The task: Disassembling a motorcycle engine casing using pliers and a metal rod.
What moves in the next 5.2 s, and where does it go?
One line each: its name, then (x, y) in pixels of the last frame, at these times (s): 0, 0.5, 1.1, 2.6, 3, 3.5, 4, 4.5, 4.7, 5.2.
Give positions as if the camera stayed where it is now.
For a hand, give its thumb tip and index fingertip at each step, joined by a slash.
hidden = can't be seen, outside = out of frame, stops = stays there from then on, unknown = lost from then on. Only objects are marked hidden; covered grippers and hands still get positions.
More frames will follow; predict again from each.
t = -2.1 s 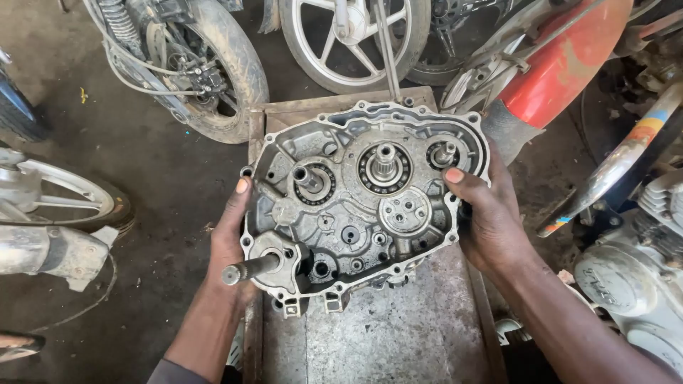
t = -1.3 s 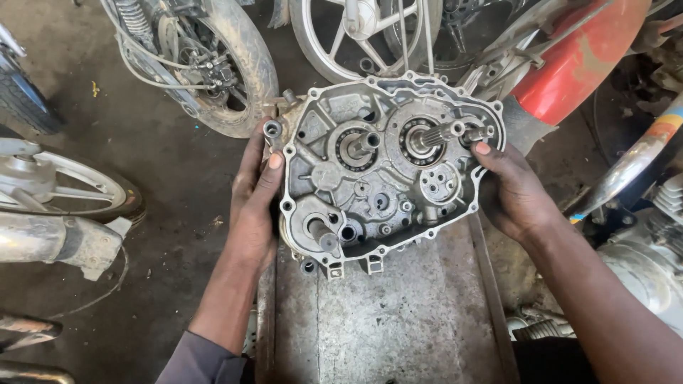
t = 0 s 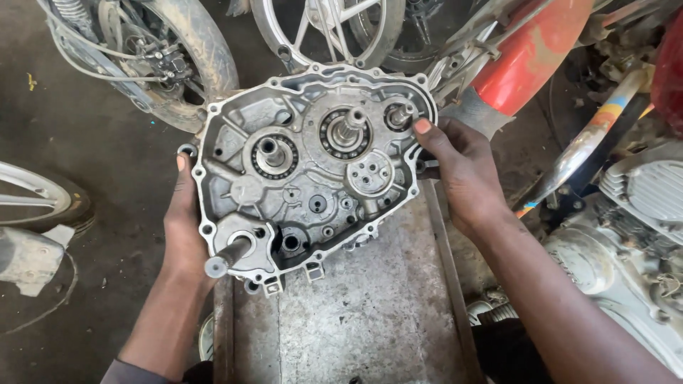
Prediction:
grey metal engine casing: (315, 173) (301, 171) (296, 170) (299, 165) (306, 162) (304, 165) (305, 167) (306, 164) (309, 172) (309, 170)
red-handled pliers: hidden hidden hidden hidden hidden hidden (368, 342) (407, 212) (402, 216) (396, 216)
L-shaped metal rod: hidden hidden hidden hidden hidden hidden (447, 352) (414, 268) (399, 273) (401, 277)
left hand: (189, 156)/(235, 139) (189, 154)/(212, 154) (172, 152)/(207, 154) (184, 157)/(237, 147) (193, 141)/(241, 142) (192, 140)/(241, 145) (188, 153)/(240, 150) (194, 150)/(241, 153) (193, 146)/(241, 150) (193, 144)/(239, 147)
right hand: (421, 122)/(418, 134) (405, 113)/(405, 131) (399, 114)/(403, 129) (424, 221)/(413, 225) unknown

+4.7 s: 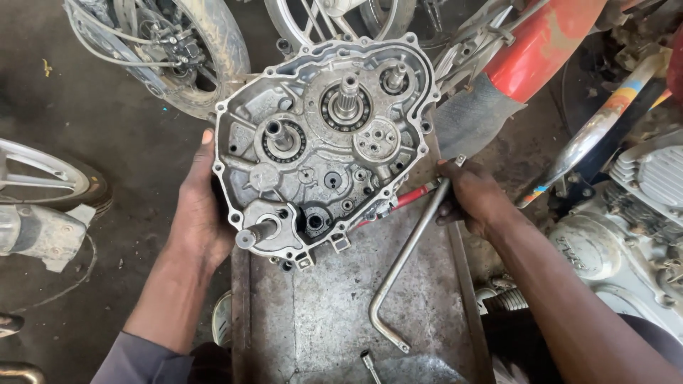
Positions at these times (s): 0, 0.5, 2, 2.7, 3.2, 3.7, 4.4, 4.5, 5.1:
grey metal engine casing: (323, 149) (323, 148) (323, 148) (318, 149) (321, 151) (320, 155) (306, 156) (305, 152) (300, 154)
red-handled pliers: (411, 197) (405, 196) (407, 192) (432, 208) (417, 232) stops
L-shaped metal rod: (406, 254) (409, 257) (416, 274) (412, 297) (390, 301) (445, 249) (449, 196) (456, 188) (405, 194)
left hand: (215, 120)/(258, 128) (216, 119)/(256, 125) (216, 118)/(259, 128) (212, 133)/(257, 147) (209, 130)/(254, 156) (213, 133)/(231, 130) (193, 122)/(248, 129) (194, 119)/(256, 133) (196, 124)/(241, 128)
right hand: (436, 165)/(438, 175) (447, 163)/(443, 160) (412, 203)/(411, 185) (393, 245)/(384, 243) (382, 244)/(367, 260) (489, 150)/(473, 157) (559, 118)/(538, 125) (581, 108)/(543, 125) (487, 123)/(443, 151)

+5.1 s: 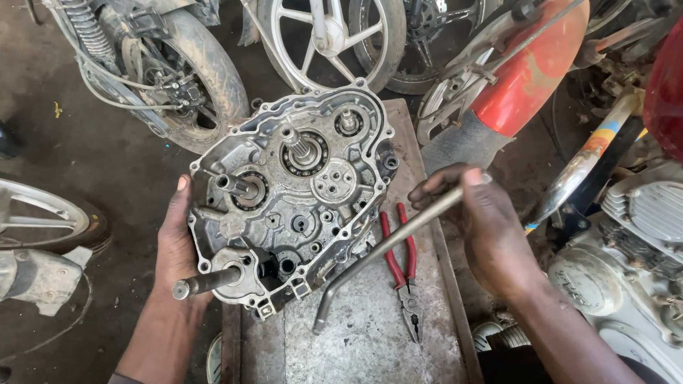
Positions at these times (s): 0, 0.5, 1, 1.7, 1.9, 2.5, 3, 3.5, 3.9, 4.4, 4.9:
L-shaped metal rod: (393, 239) (300, 314) (345, 352) (440, 63) (435, 110) (414, 183) (418, 164) (438, 163) (437, 171) (411, 181) (427, 154)
left hand: (188, 175)/(234, 176) (187, 177)/(230, 177) (183, 179)/(222, 192) (188, 181)/(218, 190) (185, 181)/(225, 179) (183, 179)/(229, 176) (171, 178)/(229, 175) (171, 179)/(220, 175) (172, 179)/(237, 172) (179, 173)/(212, 177) (175, 191)/(195, 191)
right hand: (468, 170)/(428, 195) (367, 270)/(350, 278) (368, 338)/(363, 347) (515, 181)/(488, 151) (443, 189)/(424, 175) (419, 210)/(406, 179) (421, 205)/(415, 161) (436, 192)/(433, 154) (433, 189)/(430, 156) (416, 204)/(410, 174) (431, 198)/(427, 164)

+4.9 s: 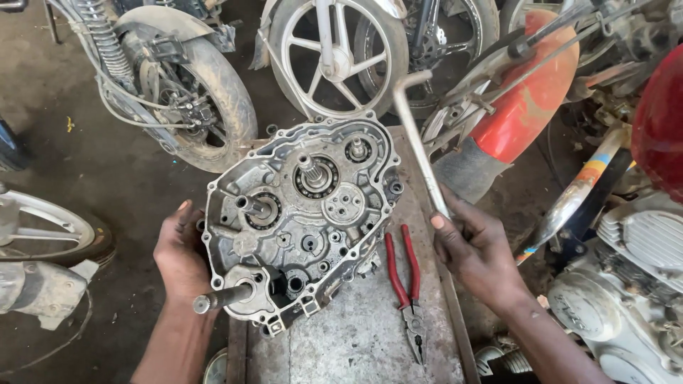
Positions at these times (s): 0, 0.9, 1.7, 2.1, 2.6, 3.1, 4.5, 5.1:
grey metal engine casing: (303, 219) (297, 219) (298, 219) (300, 218) (300, 217) (301, 218) (279, 196) (281, 196)
L-shaped metal rod: (429, 176) (418, 192) (421, 204) (433, 189) (443, 205) (471, 185) (419, 214) (400, 244)
left hand: (190, 206)/(208, 206) (187, 200)/(214, 207) (188, 196)/(220, 195) (178, 198)/(223, 198) (173, 197)/(221, 193) (191, 195)/(220, 193) (161, 217)/(185, 218) (192, 236)/(198, 220)
right hand: (433, 218)/(429, 185) (439, 223)/(438, 191) (417, 241)/(412, 204) (440, 240)/(430, 189) (436, 240)/(437, 201) (453, 237)/(452, 223) (403, 231)/(392, 215) (384, 255)/(377, 240)

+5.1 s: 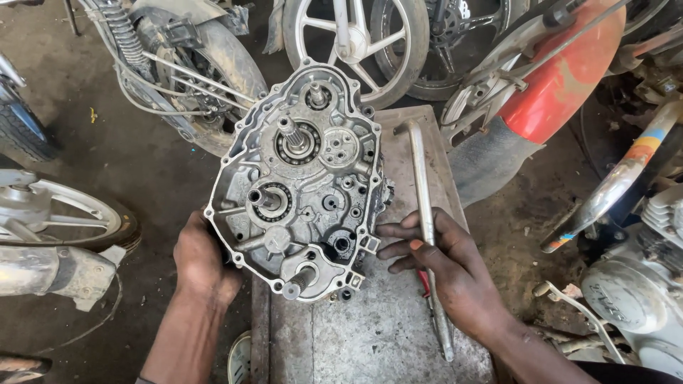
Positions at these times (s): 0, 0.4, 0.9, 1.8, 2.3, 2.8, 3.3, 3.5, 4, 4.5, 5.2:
grey metal engine casing: (302, 183) (321, 177) stops
L-shaped metal rod: (428, 233) (455, 202) (462, 254) (432, 270) (444, 264) (463, 275) (451, 288) (448, 294) (452, 292) (441, 293) (434, 294)
left hand: (215, 225)/(221, 209) (248, 246)/(254, 223) (240, 214)/(243, 215) (236, 191)/(247, 189) (241, 192)/(245, 182) (238, 192)/(244, 184) (231, 187)/(244, 176) (227, 187)/(240, 173) (210, 193)/(231, 180) (191, 200)/(222, 184) (187, 203)/(220, 185)
right hand: (411, 244)/(403, 229) (437, 216)/(427, 195) (444, 245)/(436, 240) (427, 275)/(428, 220) (439, 265)/(438, 215) (460, 254)/(457, 266) (458, 271)/(442, 308) (453, 281)/(446, 324) (449, 281)/(447, 314) (450, 284)/(439, 330) (449, 289)/(431, 341)

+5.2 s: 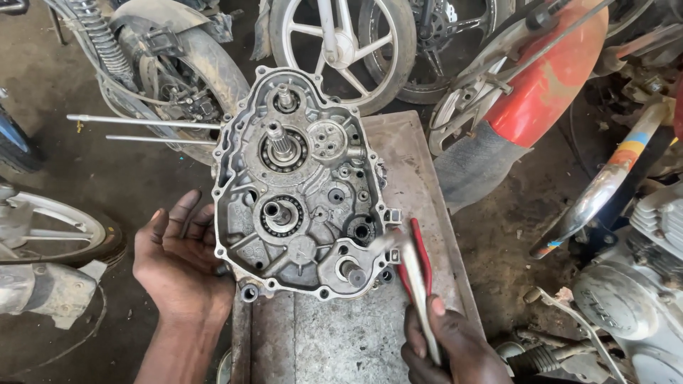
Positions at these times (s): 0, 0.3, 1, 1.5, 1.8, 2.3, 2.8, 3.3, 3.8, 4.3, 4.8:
L-shaped metal rod: (420, 304) (441, 297) (442, 295) (440, 297) (440, 296) (446, 294) (440, 297) (434, 295) (445, 291) (439, 290) (442, 217)
right hand: (435, 298)/(417, 354) (448, 283)/(432, 324) (447, 278)/(437, 330) (444, 278)/(436, 329) (447, 281)/(437, 331) (451, 276)/(440, 318) (448, 278)/(435, 325) (439, 282)/(429, 331) (450, 270)/(438, 311) (442, 283)/(446, 335) (458, 202)/(437, 162)

